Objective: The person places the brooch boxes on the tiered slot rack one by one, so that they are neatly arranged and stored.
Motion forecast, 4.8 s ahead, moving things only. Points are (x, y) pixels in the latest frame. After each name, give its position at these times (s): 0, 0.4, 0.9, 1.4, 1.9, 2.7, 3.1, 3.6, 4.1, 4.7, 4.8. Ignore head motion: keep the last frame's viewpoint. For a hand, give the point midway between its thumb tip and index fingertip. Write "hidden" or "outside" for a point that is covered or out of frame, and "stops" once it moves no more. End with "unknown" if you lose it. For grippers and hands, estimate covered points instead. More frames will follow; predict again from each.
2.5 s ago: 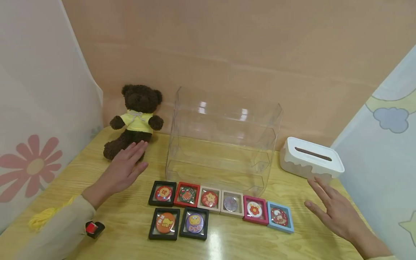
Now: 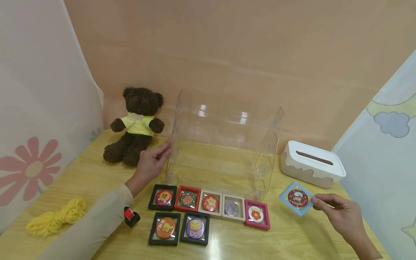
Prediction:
light blue brooch box: (298, 199) (298, 175) (266, 151) (239, 133) (220, 122) (204, 129) (201, 129) (197, 130) (192, 129) stops
right hand: (321, 202) (321, 179) (289, 153) (258, 133) (237, 122) (217, 127) (213, 126) (210, 125) (203, 125) (206, 125) (210, 127)

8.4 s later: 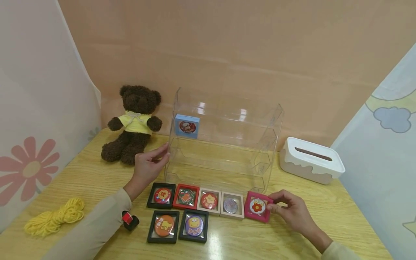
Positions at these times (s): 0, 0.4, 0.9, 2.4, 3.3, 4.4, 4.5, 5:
magenta brooch box: (259, 207) (259, 203) (263, 194) (253, 150) (235, 128) (221, 130) (219, 130) (217, 131)
right hand: (273, 206) (276, 203) (282, 194) (274, 153) (254, 130) (235, 127) (234, 127) (231, 127)

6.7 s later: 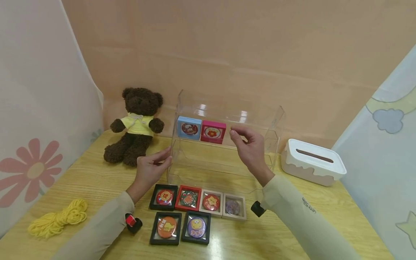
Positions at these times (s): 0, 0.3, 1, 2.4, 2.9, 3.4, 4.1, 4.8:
beige box with purple brooch: (235, 207) (235, 207) (235, 207) (236, 208) (236, 209) (239, 205) (244, 192) (247, 158)
right hand: (235, 131) (244, 152) (254, 203) (248, 210) (248, 211) (253, 208) (261, 195) (266, 161)

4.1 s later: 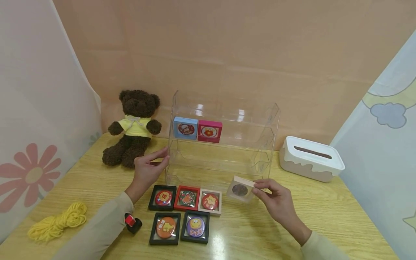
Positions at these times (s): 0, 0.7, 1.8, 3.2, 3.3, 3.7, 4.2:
beige box with purple brooch: (241, 190) (243, 156) (237, 128) (232, 134) stops
right hand: (259, 192) (262, 158) (255, 127) (245, 129) (245, 129) (245, 130) (250, 142)

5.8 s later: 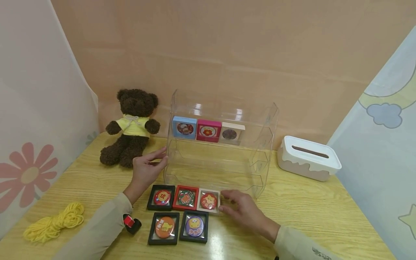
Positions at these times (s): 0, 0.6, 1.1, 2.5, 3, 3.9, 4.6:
beige box with red star brooch: (209, 201) (209, 201) (210, 202) (211, 202) (213, 198) (227, 183) (243, 160)
right hand: (223, 203) (220, 204) (221, 204) (222, 205) (227, 199) (242, 181) (260, 160)

